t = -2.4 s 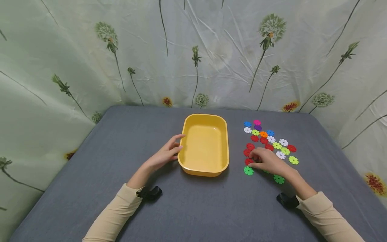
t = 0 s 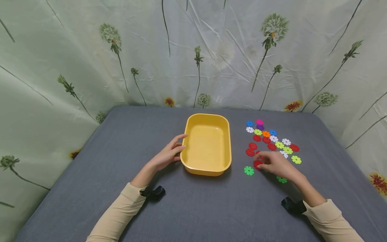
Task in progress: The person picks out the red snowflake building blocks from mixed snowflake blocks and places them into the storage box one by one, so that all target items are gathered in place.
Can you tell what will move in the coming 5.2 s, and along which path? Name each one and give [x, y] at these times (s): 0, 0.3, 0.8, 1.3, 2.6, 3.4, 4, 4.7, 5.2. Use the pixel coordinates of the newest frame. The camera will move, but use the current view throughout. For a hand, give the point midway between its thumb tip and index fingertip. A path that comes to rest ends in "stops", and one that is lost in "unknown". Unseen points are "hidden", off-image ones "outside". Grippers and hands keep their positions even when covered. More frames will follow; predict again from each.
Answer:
red snowflake block: [258, 165] [257, 164] [256, 159] [254, 154] [241, 139] [230, 134] [221, 129] [214, 125] [208, 120]
right hand: [255, 166] [255, 165] [254, 160] [252, 155] [238, 140] [227, 133] [217, 128] [211, 123] [205, 119]

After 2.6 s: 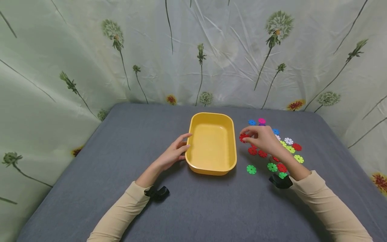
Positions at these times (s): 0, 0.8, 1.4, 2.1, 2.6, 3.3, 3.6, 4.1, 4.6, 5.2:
red snowflake block: [244, 138] [233, 132] [223, 128] [216, 124] [210, 118] [207, 125] [205, 128] stops
right hand: [241, 138] [230, 131] [220, 127] [214, 122] [207, 118] [204, 125] stops

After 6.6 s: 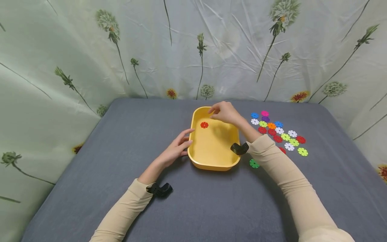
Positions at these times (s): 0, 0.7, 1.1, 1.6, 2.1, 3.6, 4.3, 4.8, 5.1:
right hand: [208, 115] [223, 115] [229, 118] [238, 125] [249, 126] [259, 138] [257, 136] stops

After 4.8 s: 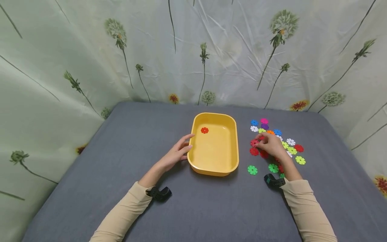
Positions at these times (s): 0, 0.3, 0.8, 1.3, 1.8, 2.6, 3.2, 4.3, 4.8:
red snowflake block: [255, 143] [256, 143] [255, 144] [255, 140] [254, 136] [249, 131] [239, 128] [224, 126] [218, 127]
right hand: [255, 142] [257, 142] [256, 143] [256, 140] [255, 135] [250, 130] [240, 126] [223, 124] [217, 125]

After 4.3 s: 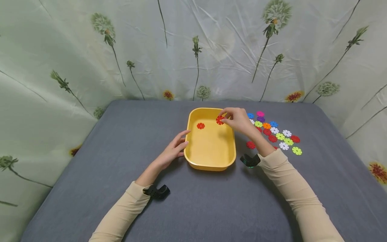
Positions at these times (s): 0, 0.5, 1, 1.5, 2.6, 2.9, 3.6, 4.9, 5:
red snowflake block: [220, 120] [214, 122] [209, 119] [204, 121] [200, 132] stops
right hand: [219, 118] [212, 120] [208, 118] [202, 119] [199, 129] [199, 131] [199, 131] [203, 124] [204, 123]

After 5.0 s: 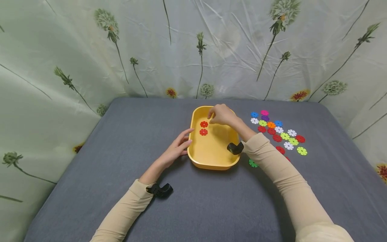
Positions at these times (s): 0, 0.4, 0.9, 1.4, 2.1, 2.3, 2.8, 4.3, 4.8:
right hand: [208, 122] [212, 119] [221, 115] [231, 114] [244, 124] [247, 129] [252, 133] [255, 145] [254, 144]

